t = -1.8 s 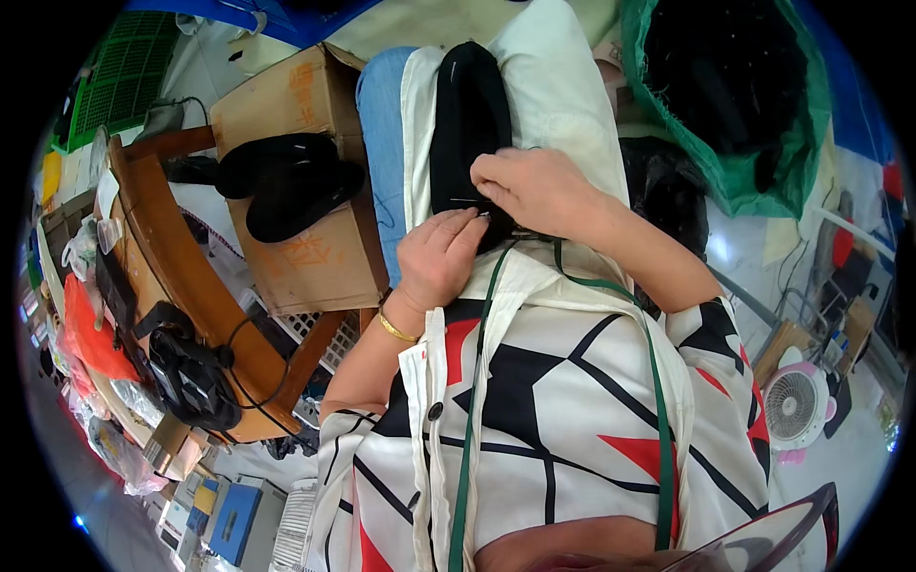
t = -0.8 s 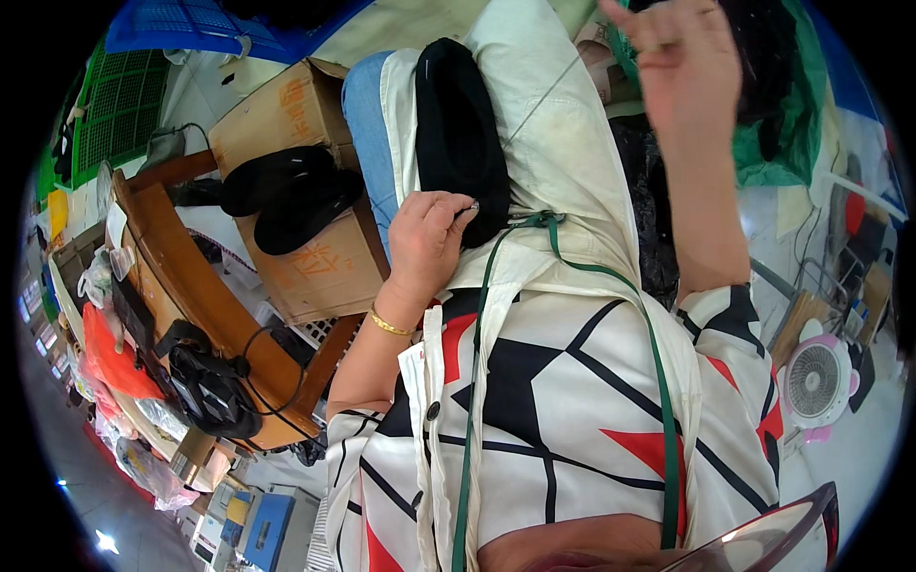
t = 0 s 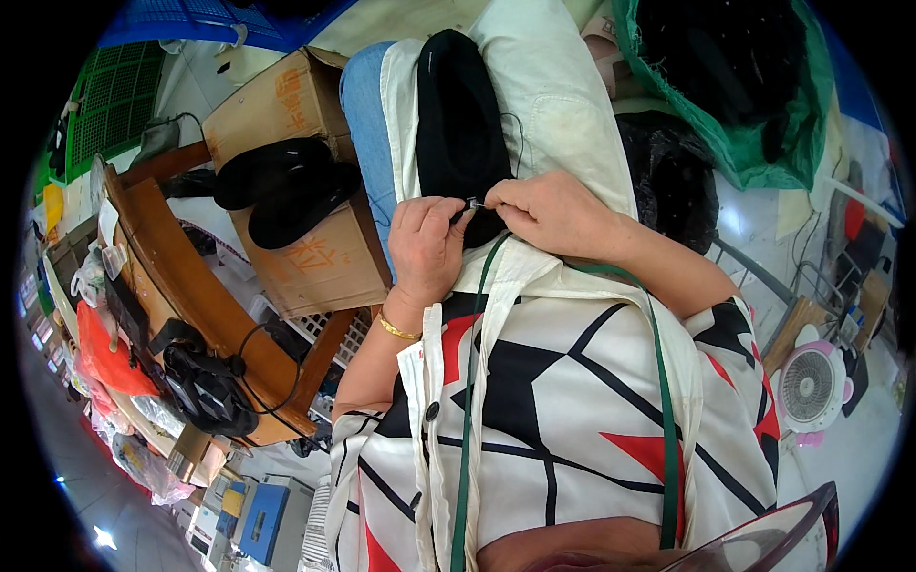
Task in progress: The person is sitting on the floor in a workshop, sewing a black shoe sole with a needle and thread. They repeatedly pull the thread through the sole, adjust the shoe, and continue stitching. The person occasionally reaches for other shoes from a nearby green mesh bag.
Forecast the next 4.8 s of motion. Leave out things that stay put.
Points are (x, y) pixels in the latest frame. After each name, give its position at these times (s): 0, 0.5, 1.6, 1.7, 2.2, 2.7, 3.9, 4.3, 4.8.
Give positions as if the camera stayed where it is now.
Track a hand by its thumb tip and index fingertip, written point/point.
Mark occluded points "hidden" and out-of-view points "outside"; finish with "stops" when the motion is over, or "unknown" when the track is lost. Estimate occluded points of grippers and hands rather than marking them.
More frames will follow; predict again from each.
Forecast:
black cloth shoe: (461, 136) (460, 134) (458, 129) (455, 131) (461, 125) (450, 99) (457, 120) (376, 113) (412, 151)
sewing needle with black thread: (482, 204) (475, 204) (470, 199) (466, 193) (474, 201) (411, 133) outside outside (608, 47)
left hand: (463, 215)/(459, 205) (460, 215)/(457, 205) (464, 225)/(471, 205) (463, 227)/(472, 205) (471, 226)/(477, 207) (475, 219)/(473, 206) (460, 225)/(428, 226) (299, 151)/(288, 131) (330, 94)/(321, 105)
right hand: (505, 210)/(499, 206) (491, 209)/(493, 203) (481, 192)/(487, 188) (483, 187)/(489, 185) (481, 201)/(488, 197) (414, 137)/(430, 155) outside (782, 23)/outside (638, 42)/(638, 31)

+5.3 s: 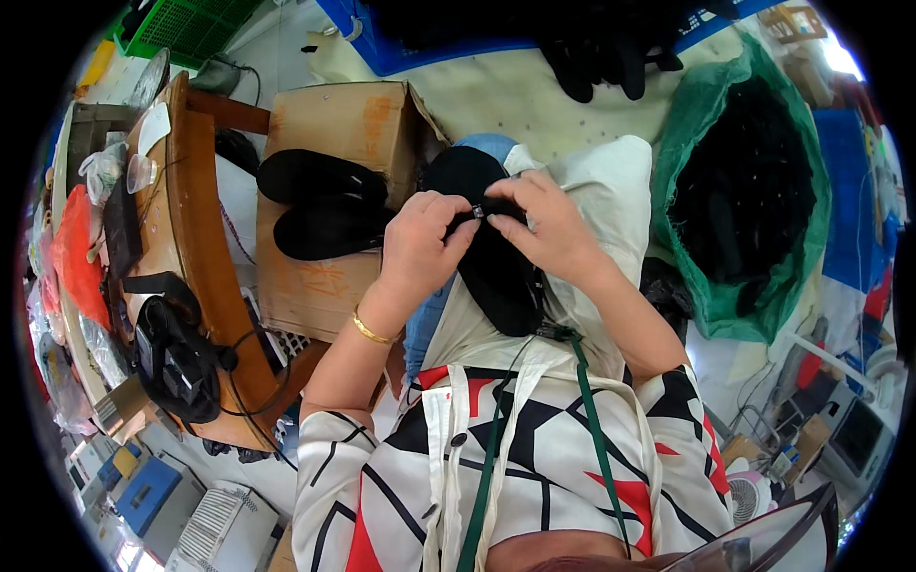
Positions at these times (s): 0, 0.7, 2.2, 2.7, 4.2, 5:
black cloth shoe: (488, 246) (491, 249) (473, 266) (477, 248) (484, 233) (494, 244)
sewing needle with black thread: (504, 177) (487, 182) (480, 171) hidden (515, 263) (557, 244)
left hand: (470, 221)/(465, 208) (478, 226)/(472, 220) (445, 197)/(433, 211) (441, 205)/(435, 221) (452, 200)/(434, 201) (455, 200)/(447, 207)
right hand: (500, 221)/(497, 194) (500, 221)/(494, 204) (487, 192)/(477, 218) (525, 258)/(540, 267) (533, 288)/(525, 270) (561, 253)/(555, 256)

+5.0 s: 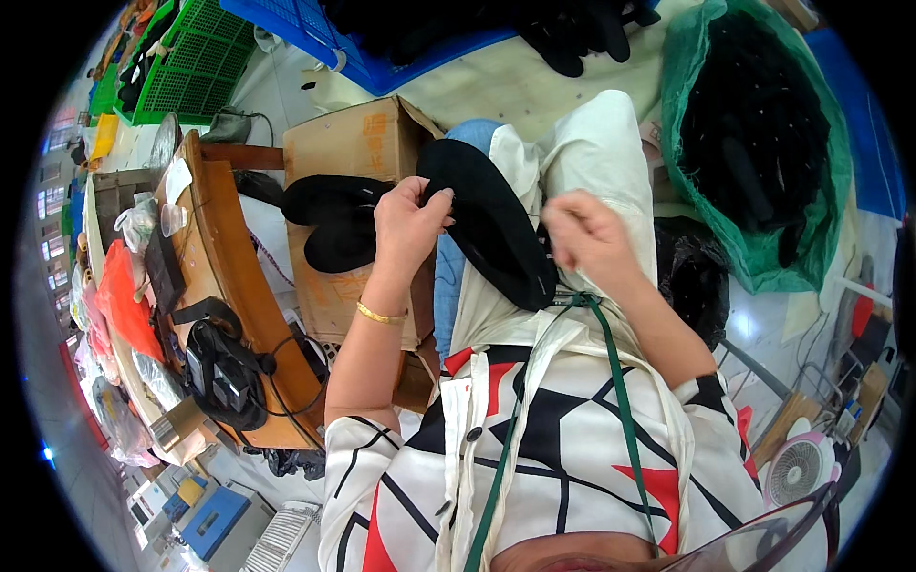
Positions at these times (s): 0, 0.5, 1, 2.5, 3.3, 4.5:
black cloth shoe: (494, 223) (476, 235) (471, 231) (483, 232) (493, 245) (493, 232)
sewing needle with black thread: (545, 207) (462, 204) (461, 202) (472, 198) (446, 179) (470, 153)
left hand: (448, 189)/(443, 197) (445, 193)/(445, 199) (448, 193)/(445, 204) (453, 186)/(452, 194) (440, 179)/(447, 197) (451, 171)/(450, 193)
right hand: (551, 216)/(547, 220) (480, 214)/(479, 210) (477, 213)/(484, 209) (486, 206)/(488, 198) (458, 190)/(463, 187) (472, 128)/(466, 143)

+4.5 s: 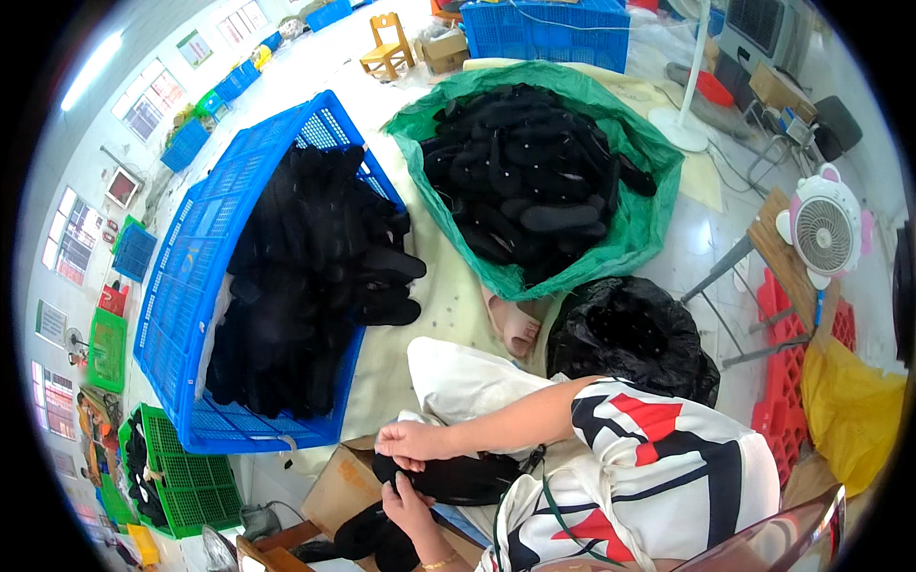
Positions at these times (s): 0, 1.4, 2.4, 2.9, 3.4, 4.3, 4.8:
black cloth shoe: (451, 478) (467, 490) (485, 499) (507, 490) (506, 483) (501, 498) (502, 496)
sewing needle with black thread: (389, 458) (381, 467) (472, 460) (495, 438) (501, 439) (497, 453) (494, 462)
left hand: (395, 472)/(408, 481) (422, 482)/(393, 479) (464, 462)/(458, 454) (488, 452)/(483, 444) (487, 450)/(480, 441) (498, 453)/(499, 461) (485, 472)/(483, 478)
right hand: (375, 447)/(383, 454) (375, 463)/(382, 475) (460, 450)/(476, 461) (480, 420)/(497, 435) (486, 423)/(505, 434) (510, 469)/(507, 467) (506, 455)/(502, 450)

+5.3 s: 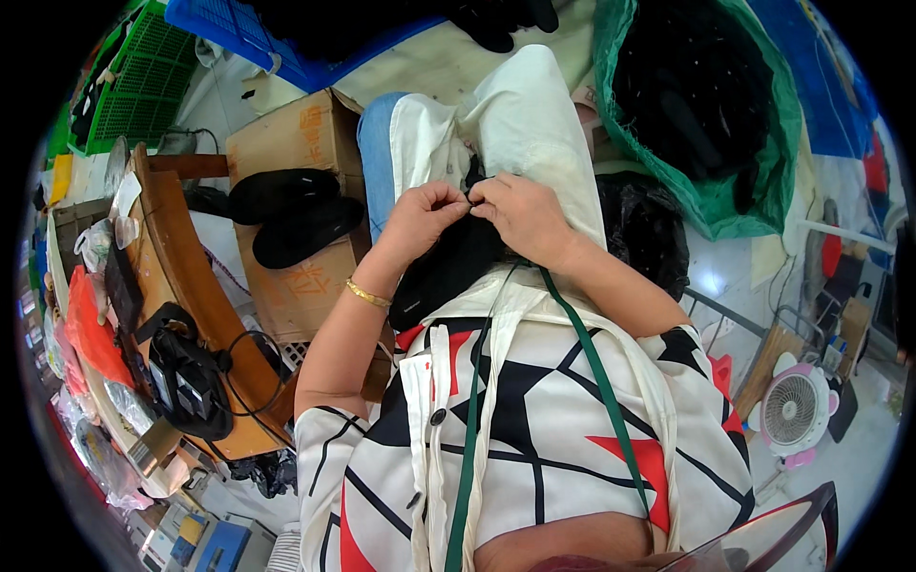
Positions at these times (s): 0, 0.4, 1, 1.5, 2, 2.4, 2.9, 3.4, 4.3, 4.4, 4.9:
black cloth shoe: (455, 257) (465, 249) (468, 244) (468, 242) (460, 253) (454, 255) (450, 263) (462, 249) (469, 243) (468, 246) (476, 234)
sewing needle with black thread: (471, 203) (552, 211) (639, 225) (725, 246) (573, 212) (475, 201) (469, 198) (610, 176) (606, 198) (550, 198) (550, 198)
left hand: (464, 210)/(463, 210) (456, 200)/(453, 208) (482, 206)/(451, 206) (481, 198)/(468, 182) (484, 205)/(480, 216) (464, 208)/(456, 215) (467, 203)/(467, 208) (466, 210)/(462, 209) (486, 197)/(479, 199) stops
right hand: (482, 209)/(483, 203) (556, 214)/(552, 213) (626, 210)/(620, 210) (735, 231)/(735, 232) (621, 346)/(619, 346) (497, 209)/(496, 202) (478, 195)/(480, 188) (622, 155)/(618, 156) (688, 156)/(682, 146) (633, 171)/(636, 152) outside/(715, 550)

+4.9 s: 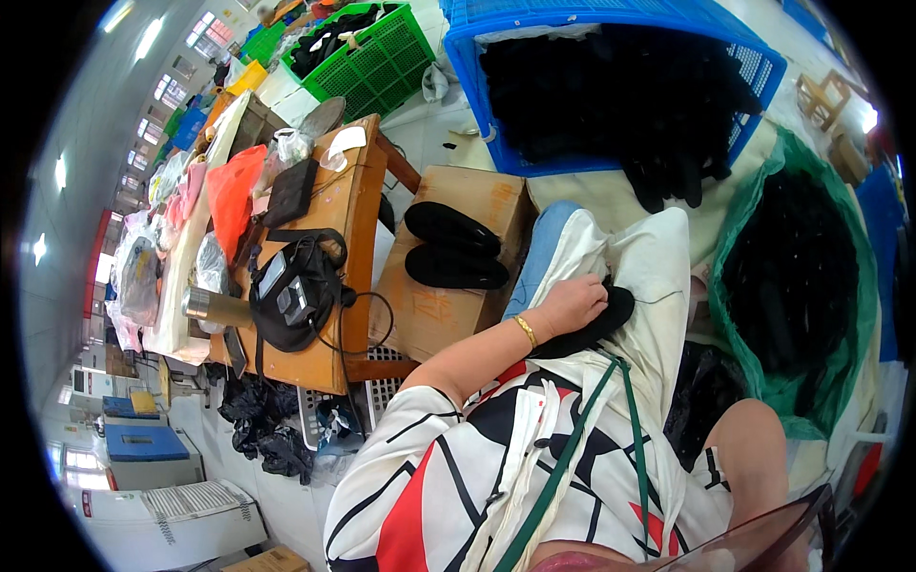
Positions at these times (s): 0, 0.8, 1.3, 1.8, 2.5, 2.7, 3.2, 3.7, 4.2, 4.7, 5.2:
right hand: outside outside/(729, 550) (648, 555)/(727, 525) (654, 542)/(753, 506) (637, 567)/(713, 522) (637, 569)/(712, 523) (636, 538)/(711, 507) (623, 555)/(695, 522) (640, 551)/(722, 513) (692, 506)/(705, 477) (742, 327)/(717, 368)

